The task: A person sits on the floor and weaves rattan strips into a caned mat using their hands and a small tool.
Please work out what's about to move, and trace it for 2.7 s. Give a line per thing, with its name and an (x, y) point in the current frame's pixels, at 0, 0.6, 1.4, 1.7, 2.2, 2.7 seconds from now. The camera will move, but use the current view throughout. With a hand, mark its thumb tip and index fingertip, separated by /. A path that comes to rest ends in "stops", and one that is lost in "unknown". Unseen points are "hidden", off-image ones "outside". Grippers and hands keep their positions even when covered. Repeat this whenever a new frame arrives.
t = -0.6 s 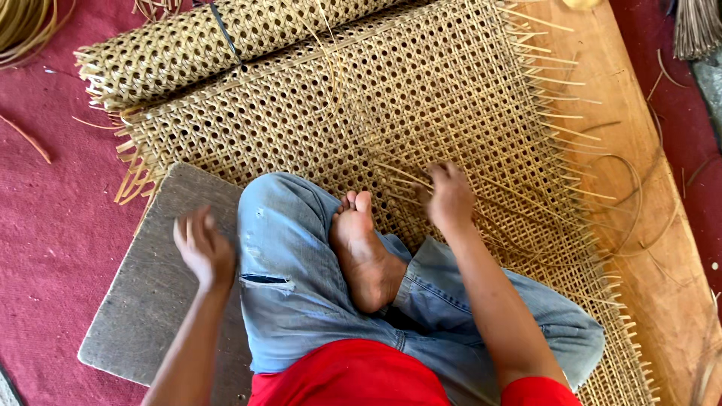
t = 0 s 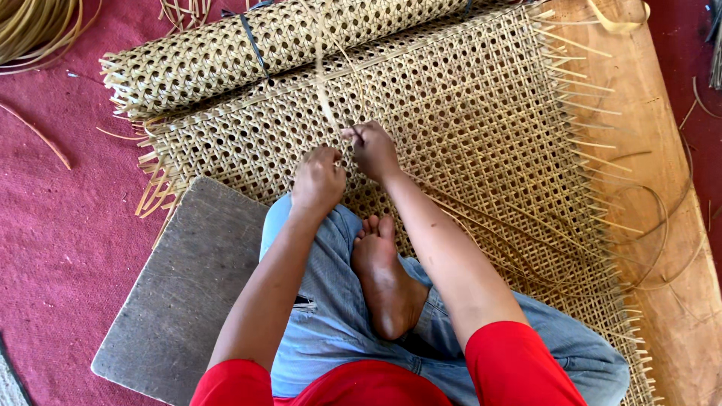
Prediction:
long pale rattan strip: (323, 90) (257, 66) (235, 110) (230, 101) (227, 99) (233, 96)
small dark weaving tool: (353, 132) (379, 144) (408, 127) (391, 124) (438, 114) (419, 113)
left hand: (335, 169)/(338, 158) (347, 135)/(334, 138) (379, 136)/(371, 142) (363, 142)/(366, 130) (347, 119)/(347, 119) (387, 124)/(391, 110)
right hand: (354, 142)/(345, 138) (374, 149)/(377, 147) (389, 140)/(392, 139) (380, 139)/(384, 135) (411, 127)/(411, 127) (396, 126)/(395, 128)

